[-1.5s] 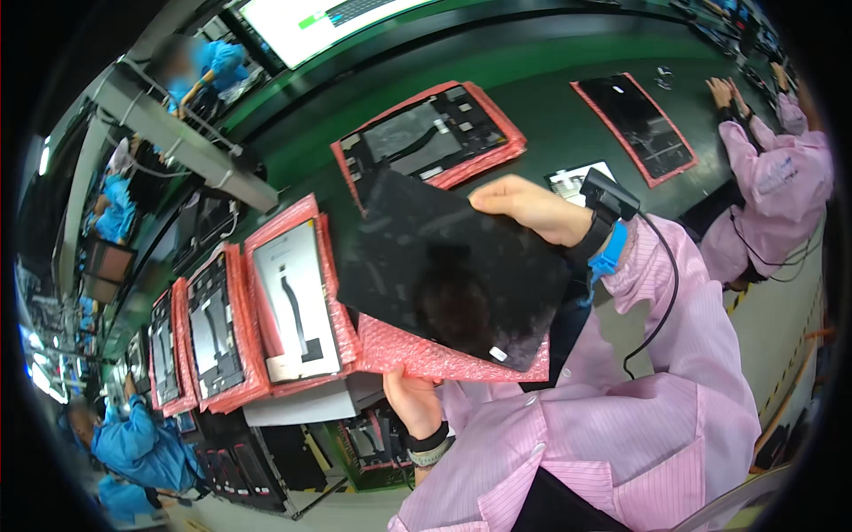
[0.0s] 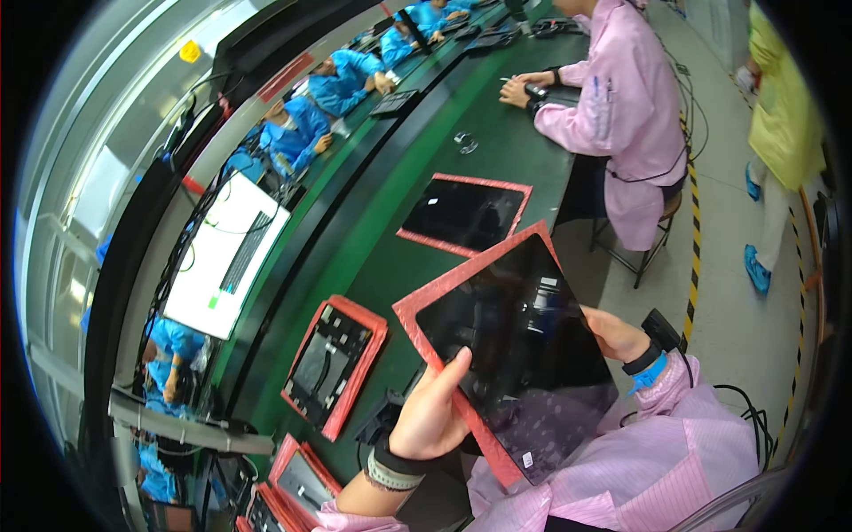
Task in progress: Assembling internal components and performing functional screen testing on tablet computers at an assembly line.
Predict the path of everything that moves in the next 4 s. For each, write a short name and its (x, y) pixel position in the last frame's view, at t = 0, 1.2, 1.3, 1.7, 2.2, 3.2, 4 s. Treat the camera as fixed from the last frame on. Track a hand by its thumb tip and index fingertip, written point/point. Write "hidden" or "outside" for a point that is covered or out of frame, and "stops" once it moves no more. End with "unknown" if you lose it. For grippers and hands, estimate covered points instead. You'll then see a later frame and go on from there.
black tablet screen panel: (516, 352) (469, 210) stops
red bubble wrap sheet: (493, 348) (464, 221) stops
white test board with flex cable: (455, 325) (455, 325) (455, 325) (455, 325) (452, 328) (461, 284) (461, 284)
left hand: (459, 352)/(482, 332) (424, 218)/(421, 225) (424, 222)/(420, 229) (414, 232)/(395, 234) (415, 448)/(409, 418) (317, 415)/(311, 412) (316, 418)/(313, 410)
right hand: (581, 326)/(552, 315) (520, 181)/(514, 176) (519, 187)/(514, 184) (518, 191)/(511, 171) (478, 355)/(451, 327) (365, 312)/(360, 303) (374, 304)/(378, 304)

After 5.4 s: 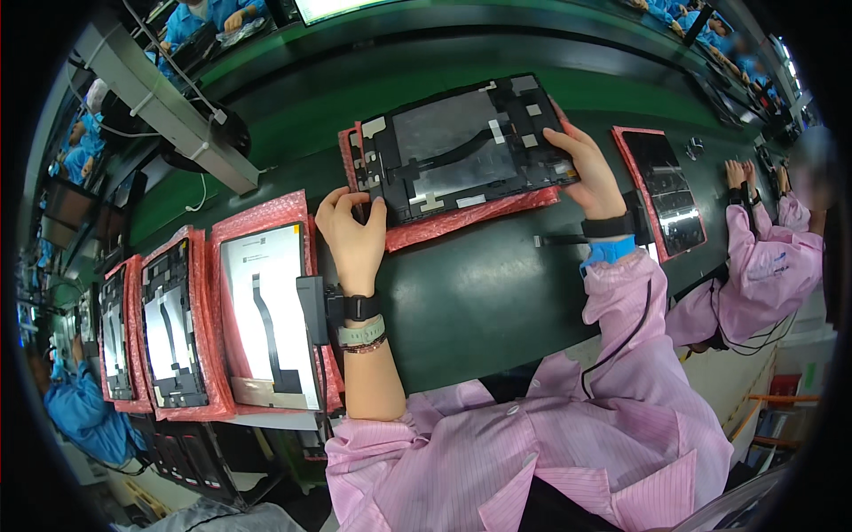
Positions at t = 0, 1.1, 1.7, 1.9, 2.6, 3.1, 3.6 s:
black tablet screen panel: (466, 146) (513, 324) (559, 263) (568, 264) (572, 265) (577, 265) (502, 218)
red bubble wrap sheet: (453, 166) (498, 328) (635, 313) (634, 302) (563, 323) (488, 296) (493, 306)
left hand: (377, 201)/(365, 200) (436, 376)/(399, 310) (598, 363)/(644, 320) (591, 361)/(639, 326) (534, 341)/(574, 303) (453, 361)/(466, 319) (453, 361)/(421, 309)
right hand: (546, 127)/(536, 115) (546, 372)/(556, 335) (497, 325)/(513, 292) (504, 326)/(514, 297) (533, 306)/(540, 276) (584, 266)/(586, 252) (645, 172)/(630, 163)

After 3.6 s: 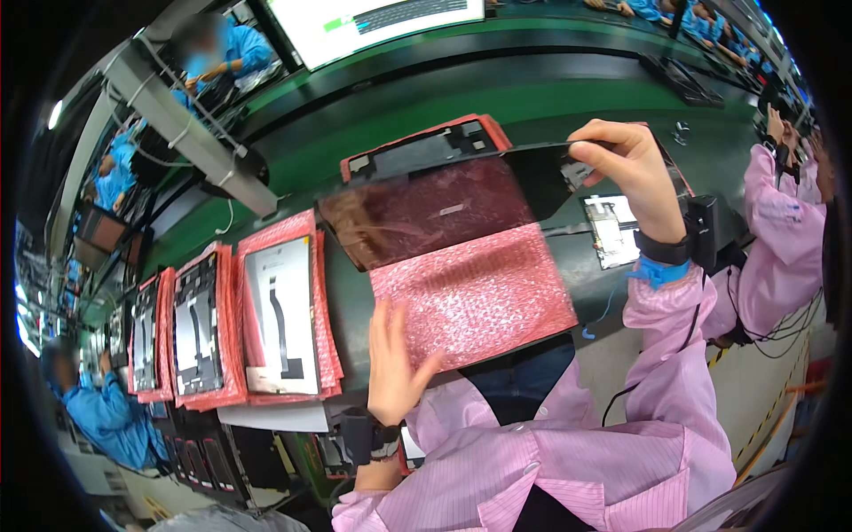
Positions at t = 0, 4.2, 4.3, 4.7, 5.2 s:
black tablet screen panel: (446, 206) (471, 296) (470, 291) (457, 249) (510, 265)
red bubble wrap sheet: (473, 299) (510, 224) stops
left hand: (441, 353)/(406, 303) (446, 392)/(451, 361) (441, 384)/(444, 353) (482, 348)/(484, 315) (484, 386)/(497, 358)

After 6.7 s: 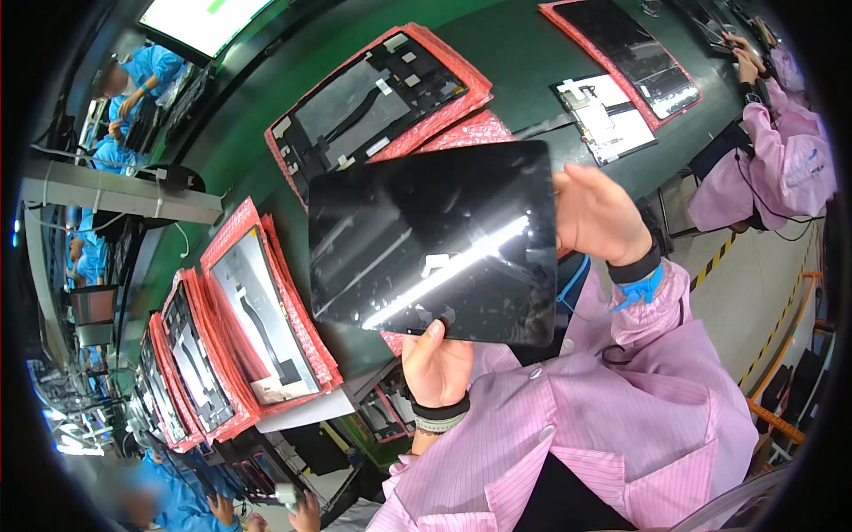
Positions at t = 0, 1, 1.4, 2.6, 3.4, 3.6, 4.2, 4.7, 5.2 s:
black tablet screen panel: (433, 242) (455, 247) (456, 243) (439, 236) (439, 239) (435, 240) (448, 236) (458, 253) (452, 254)
red bubble wrap sheet: (466, 137) (466, 137) (466, 137) (466, 137) (466, 137) (466, 137) (466, 137) (454, 249) (436, 245)
left hand: (435, 332)/(417, 281) (412, 313)/(426, 269) (468, 305)/(479, 283) (429, 288)/(406, 249) (436, 285)/(421, 239) (447, 271)/(421, 240) (413, 278)/(407, 270) (405, 283)/(405, 274) (395, 296)/(399, 281)
right hand: (569, 159)/(523, 172) (580, 164)/(532, 176) (527, 154)/(500, 147) (512, 218)/(506, 202) (476, 206)/(470, 200) (444, 228)/(440, 219) (491, 148)/(480, 128) (479, 189)/(501, 161) (457, 191)/(472, 174)

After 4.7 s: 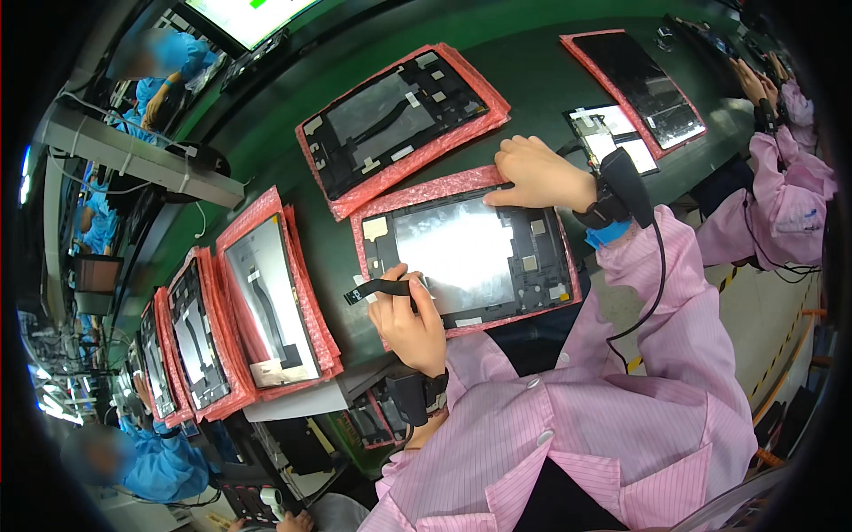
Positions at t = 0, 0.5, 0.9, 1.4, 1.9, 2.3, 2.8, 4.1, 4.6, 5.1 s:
black tablet screen panel: (466, 259) (461, 258) (409, 195) (454, 334) (454, 255) (433, 258) (436, 268) (439, 259) (438, 253) (439, 246)
red bubble wrap sheet: (463, 253) (445, 241) stops
white test board with flex cable: (611, 138) (611, 138) (611, 138) (611, 138) (611, 138) (611, 138) (613, 140) (550, 153) (539, 152) (527, 156)
left hand: (414, 282)/(415, 274) (404, 292)/(409, 279) (394, 296)/(294, 296) (333, 334)/(348, 293) (369, 228)/(366, 229) (345, 263)/(327, 258) (347, 277)/(323, 267) (462, 279)/(456, 252) (449, 238)/(450, 242) (461, 237)/(463, 240)
right hand: (491, 203)/(513, 179) (471, 200)/(486, 187) (478, 157)/(475, 149) (611, 257)/(597, 228) (546, 241)/(545, 219) (523, 209)/(509, 193) (559, 148)/(547, 139) (472, 211)/(467, 215) (468, 206)/(468, 212) (475, 221)/(483, 223)

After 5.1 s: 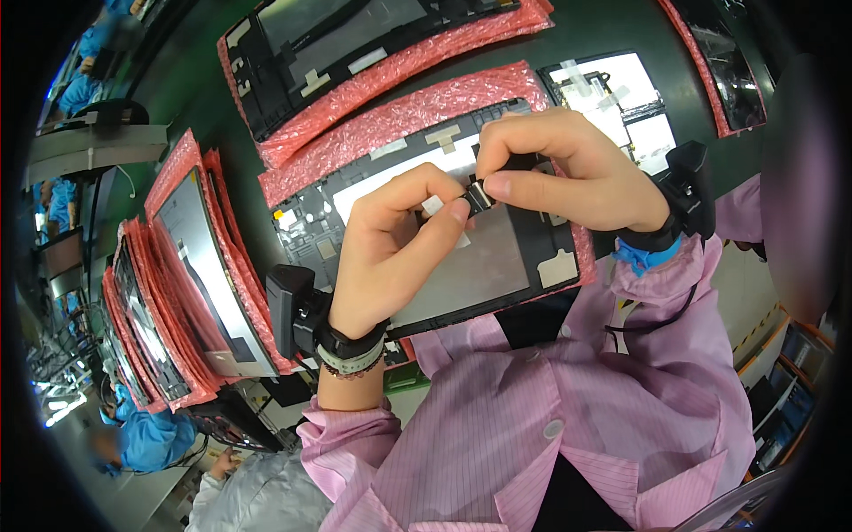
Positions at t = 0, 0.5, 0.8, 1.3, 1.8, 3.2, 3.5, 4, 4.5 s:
white test board with flex cable: (612, 109) (604, 117) (602, 120) (592, 127) (589, 131) (597, 125) (616, 118) (608, 120) (620, 119)
left hand: (463, 212)/(467, 218) (459, 209)/(465, 214) (463, 212)/(468, 216) (463, 207)/(466, 214) (465, 207)/(463, 215) (468, 226)/(470, 225) (448, 208)/(446, 203) (393, 312)/(323, 246) (423, 331)/(319, 285)
right hand: (491, 193)/(503, 195) (494, 199)/(502, 197) (494, 196)/(503, 200) (491, 197)/(501, 200) (491, 193)/(501, 195) (497, 218)/(499, 211) (531, 153)/(512, 133) (634, 170)/(636, 119) (613, 223)/(625, 160)

